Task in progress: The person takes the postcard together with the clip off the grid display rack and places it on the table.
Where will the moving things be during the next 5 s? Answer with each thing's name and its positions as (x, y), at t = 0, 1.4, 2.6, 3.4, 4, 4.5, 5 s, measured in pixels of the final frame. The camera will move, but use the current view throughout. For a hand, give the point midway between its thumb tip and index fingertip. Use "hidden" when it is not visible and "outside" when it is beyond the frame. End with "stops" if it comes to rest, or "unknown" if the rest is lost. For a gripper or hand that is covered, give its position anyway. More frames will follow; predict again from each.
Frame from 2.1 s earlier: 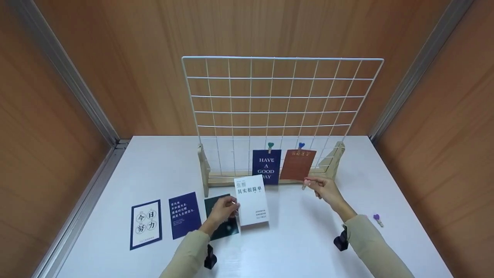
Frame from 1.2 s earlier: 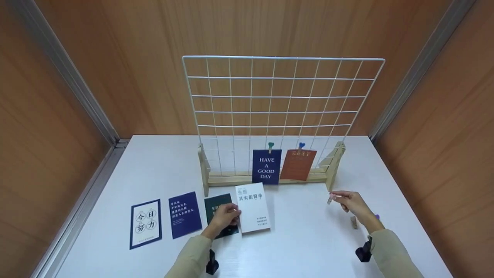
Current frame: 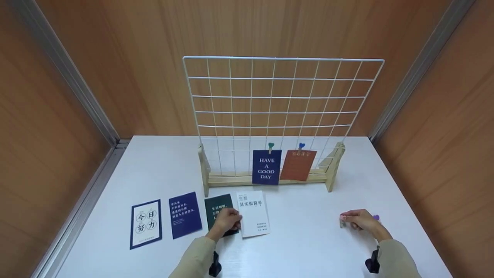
left hand: (238, 217) (233, 214) (237, 196) (241, 190) (243, 181) (248, 173) (249, 169)
right hand: (338, 217) (340, 216) (318, 187) (297, 178) (285, 167) (279, 157) (274, 152)

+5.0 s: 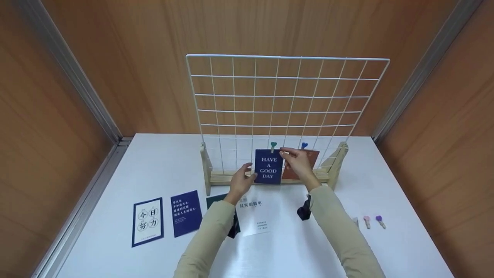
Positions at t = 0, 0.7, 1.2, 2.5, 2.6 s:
right hand: (277, 151) (271, 147) stops

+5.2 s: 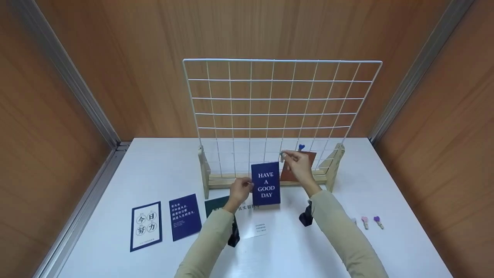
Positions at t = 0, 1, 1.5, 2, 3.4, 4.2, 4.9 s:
navy HAVE A GOOD DAY postcard: (266, 184) (274, 193) (276, 199) (278, 206) (280, 218) stops
green heart wooden clip: (283, 157) (297, 167) (305, 175) (315, 186) (334, 215) stops
left hand: (250, 184) (258, 193) (260, 198) (262, 204) (263, 217) (262, 216) (254, 202)
right hand: (279, 154) (293, 163) (302, 170) (312, 182) (332, 212) (333, 215) (333, 202)

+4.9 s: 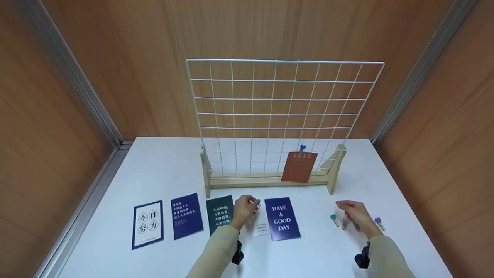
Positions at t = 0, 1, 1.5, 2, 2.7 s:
left hand: (255, 202) (263, 182) (269, 178) (274, 172) (279, 167)
right hand: (334, 203) (322, 169) (315, 158) (309, 151) (304, 146)

